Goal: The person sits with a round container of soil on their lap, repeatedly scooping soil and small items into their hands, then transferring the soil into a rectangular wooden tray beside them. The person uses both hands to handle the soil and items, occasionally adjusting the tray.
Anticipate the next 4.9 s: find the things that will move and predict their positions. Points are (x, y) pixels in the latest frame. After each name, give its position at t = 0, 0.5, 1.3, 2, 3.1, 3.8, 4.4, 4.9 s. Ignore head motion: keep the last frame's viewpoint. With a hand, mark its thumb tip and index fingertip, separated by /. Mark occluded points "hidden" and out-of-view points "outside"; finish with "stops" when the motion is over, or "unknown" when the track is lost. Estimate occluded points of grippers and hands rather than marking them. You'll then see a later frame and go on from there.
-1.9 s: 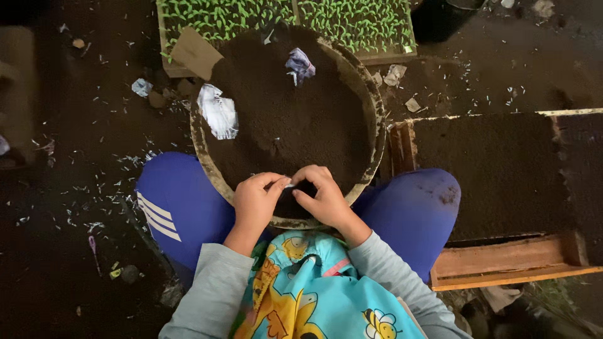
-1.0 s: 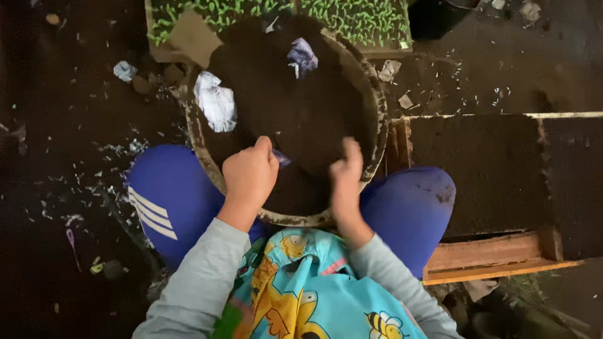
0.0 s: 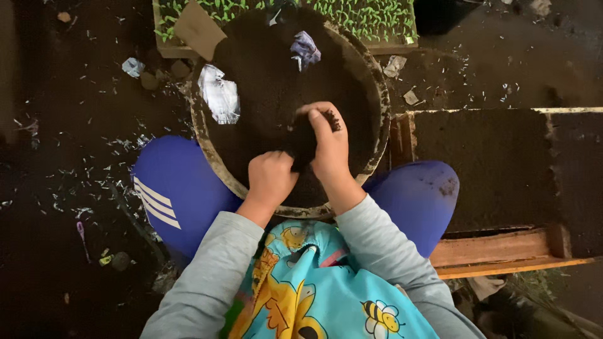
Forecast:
small clear plastic seedling bag: (295, 165) (291, 162) (293, 161) (485, 218) hidden hidden hidden hidden
small clear plastic seedling bag: hidden hidden hidden hidden (308, 154) (298, 152) (303, 162) (293, 152)
left hand: (290, 162)/(286, 169) (288, 156)/(288, 157) (290, 157)/(286, 151) (232, 128)/(228, 115) (298, 165)/(294, 140) (293, 145)/(298, 145) (295, 154)/(297, 154) (287, 149)/(282, 137)
right hand: (309, 113)/(303, 110) (297, 120)/(300, 108) (294, 179)/(295, 139) (475, 219)/(490, 212) (394, 183)/(399, 160) (304, 151)/(302, 149) (304, 169)/(304, 162) (296, 178)/(295, 154)

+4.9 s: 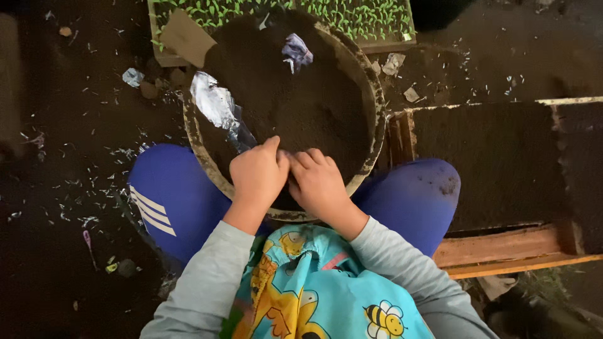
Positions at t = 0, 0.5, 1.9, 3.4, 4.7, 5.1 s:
small clear plastic seedling bag: (287, 157) (278, 163) (296, 164) (408, 169) hidden hidden
small clear plastic seedling bag: (242, 137) (242, 137) (242, 137) hidden (292, 157) (319, 172)
left hand: (280, 155)/(276, 142) (264, 156)/(264, 158) (289, 161)/(290, 158) (251, 156)/(243, 127) (288, 162)/(280, 133) (312, 178)/(309, 135)
right hand: (291, 182)/(289, 158) (299, 97)/(298, 87) (309, 117)/(305, 112) (395, 176)/(409, 155) (463, 235)/(465, 222) (315, 181)/(316, 156)

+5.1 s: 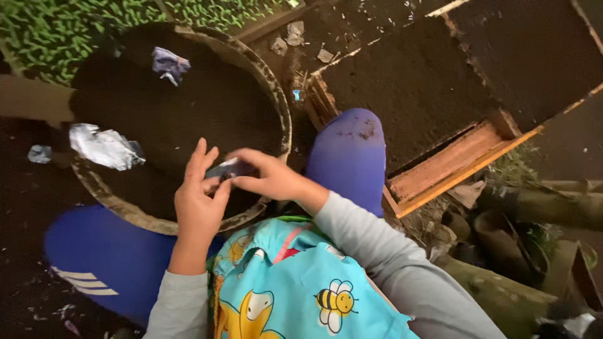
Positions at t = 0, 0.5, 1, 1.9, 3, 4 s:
small clear plastic seedling bag: (227, 170) (214, 176) (216, 177) (197, 176) (199, 172) (205, 175)
left hand: (227, 179)/(198, 141) (208, 180)/(211, 167) (214, 181)/(210, 180) (203, 173)/(185, 166) (188, 168)/(192, 167) (199, 174)/(198, 169)
right hand: (233, 180)/(224, 156) (222, 176)/(222, 175) (226, 174)/(217, 164) (218, 191)/(214, 178) (221, 100)/(228, 116) (212, 164)/(211, 152)

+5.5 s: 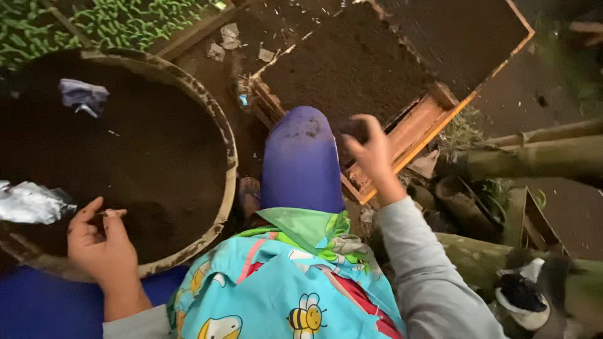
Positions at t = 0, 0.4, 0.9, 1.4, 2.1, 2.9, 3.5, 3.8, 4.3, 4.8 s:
small clear plastic seedling bag: (353, 131) (352, 164) hidden hidden hidden hidden hidden hidden hidden hidden
small clear plastic seedling bag: hidden hidden hidden hidden (119, 205) (135, 215) (141, 219) (146, 216) (124, 209) (148, 206)
left hand: (106, 214)/(101, 200) (107, 217)/(100, 201) (95, 235)/(88, 210) (43, 253)/(20, 236) (109, 218)/(91, 205) (143, 211)/(144, 212) (124, 212)/(134, 211) (127, 213)/(127, 217) (101, 215)/(102, 218) (127, 213)/(126, 205)
right hand: (345, 137)/(352, 120) (351, 172)/(355, 163) (351, 147)/(352, 133) (81, 228)/(45, 213) (136, 200)/(131, 193) (151, 206)/(130, 213) (153, 229)/(138, 226) (163, 231)/(158, 222) (165, 217)/(148, 178) (151, 137)/(151, 140)

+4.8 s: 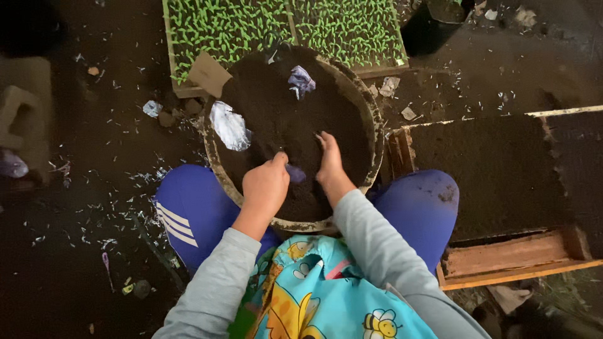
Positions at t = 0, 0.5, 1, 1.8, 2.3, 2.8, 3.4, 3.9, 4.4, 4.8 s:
small clear plastic seedling bag: (295, 173) (296, 175) (288, 173) (284, 171) (297, 178) (475, 232) (439, 257) hidden hidden hidden
left hand: (281, 169)/(283, 163) (291, 172)/(288, 174) (284, 170)/(283, 167) (286, 173)/(283, 166) (287, 177)/(291, 170) (276, 162)/(280, 152) (270, 163)/(273, 154) (224, 159)/(225, 140) stops
right hand: (320, 127)/(311, 129) (310, 114)/(296, 111) (299, 126)/(295, 119) (309, 135)/(306, 134) (299, 191)/(299, 160) (464, 238)/(477, 225) (436, 263)/(440, 250) (304, 177)/(294, 153) (255, 195)/(257, 180) (255, 188)/(249, 166)

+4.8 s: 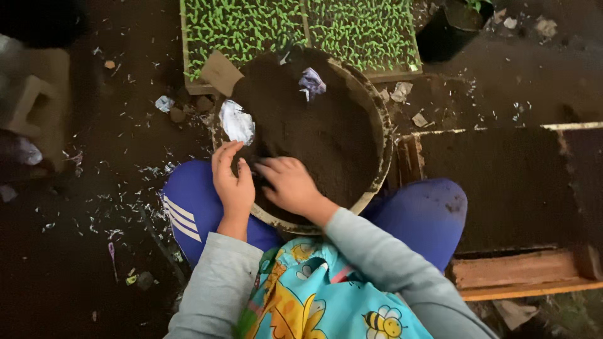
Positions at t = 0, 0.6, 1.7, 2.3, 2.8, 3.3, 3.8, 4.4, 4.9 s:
small clear plastic seedling bag: hidden hidden (298, 179) (295, 180) (294, 182) (297, 172) (297, 171) (307, 170) (294, 166)
left hand: (237, 159)/(241, 143) (244, 157)/(247, 142) (297, 181)/(296, 183) (291, 179)/(289, 180) (291, 175)/(293, 177) (288, 168)/(287, 159) (286, 165)/(287, 167) (301, 166)/(298, 168) (294, 159)/(293, 161)
right hand: (263, 191)/(259, 169) (312, 196)/(308, 177) (305, 181)/(297, 172) (300, 189)/(296, 177) (297, 197)/(291, 185) (295, 201)/(299, 176) (326, 146)/(343, 134) (331, 112)/(318, 102) (315, 122)/(311, 122)

